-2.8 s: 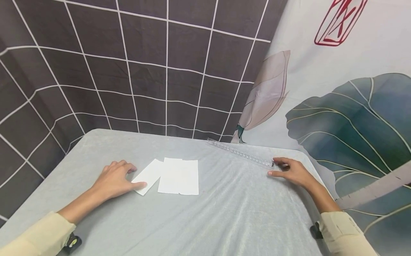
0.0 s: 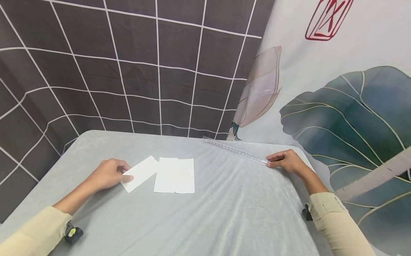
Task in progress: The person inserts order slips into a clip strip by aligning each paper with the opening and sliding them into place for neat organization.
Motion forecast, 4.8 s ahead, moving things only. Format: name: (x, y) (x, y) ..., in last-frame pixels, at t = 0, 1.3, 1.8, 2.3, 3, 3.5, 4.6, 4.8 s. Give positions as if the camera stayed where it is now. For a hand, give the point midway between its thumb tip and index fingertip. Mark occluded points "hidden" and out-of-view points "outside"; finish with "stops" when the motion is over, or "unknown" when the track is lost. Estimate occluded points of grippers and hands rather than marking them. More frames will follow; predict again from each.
white paper order slip: (140, 174) (140, 174) (140, 173) (140, 174) (139, 173) (138, 171) (146, 162) (147, 161)
left hand: (133, 176) (132, 176) (132, 176) (133, 174) (132, 172) (132, 167) (141, 162) (143, 161)

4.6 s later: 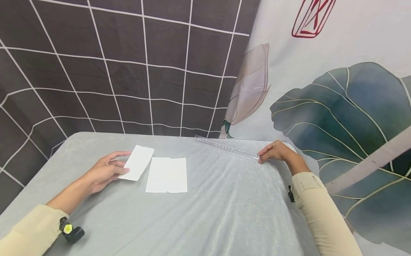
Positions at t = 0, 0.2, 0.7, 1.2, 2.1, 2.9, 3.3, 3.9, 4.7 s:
white paper order slip: (137, 163) (138, 162) (141, 161) (141, 160) (147, 157) (158, 157) (162, 156) (167, 154) (170, 148)
left hand: (132, 163) (134, 162) (137, 163) (138, 160) (143, 155) (153, 155) (158, 154) (164, 150) (167, 146)

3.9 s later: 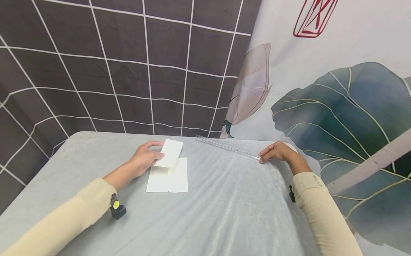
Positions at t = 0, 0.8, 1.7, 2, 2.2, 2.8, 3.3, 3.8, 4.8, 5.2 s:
white paper order slip: (168, 154) (171, 148) (175, 147) (175, 147) (177, 146) (182, 148) (185, 149) (187, 148) stops
left hand: (165, 150) (168, 145) (172, 144) (172, 144) (173, 144) (179, 145) (183, 145) (185, 144) (188, 144) (189, 143)

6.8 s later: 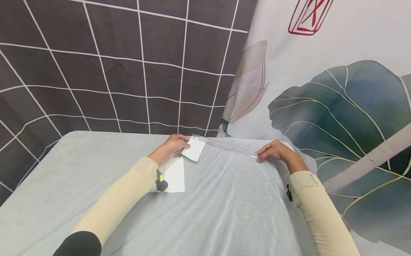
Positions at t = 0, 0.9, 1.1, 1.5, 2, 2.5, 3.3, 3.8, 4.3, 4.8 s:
white paper order slip: (194, 149) (196, 149) (196, 149) (197, 149) (198, 150) (201, 151) (204, 153) (206, 153) stops
left hand: (192, 144) (194, 144) (195, 144) (195, 144) (197, 145) (200, 146) (203, 147) (204, 147) stops

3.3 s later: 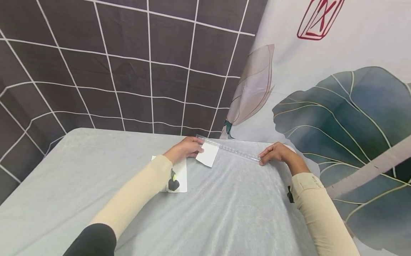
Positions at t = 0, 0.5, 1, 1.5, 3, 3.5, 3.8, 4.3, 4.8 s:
white paper order slip: (207, 154) (209, 154) (210, 154) (212, 153) (216, 155) (217, 156) stops
left hand: (206, 148) (208, 148) (208, 149) (209, 150) (214, 152) (216, 152) stops

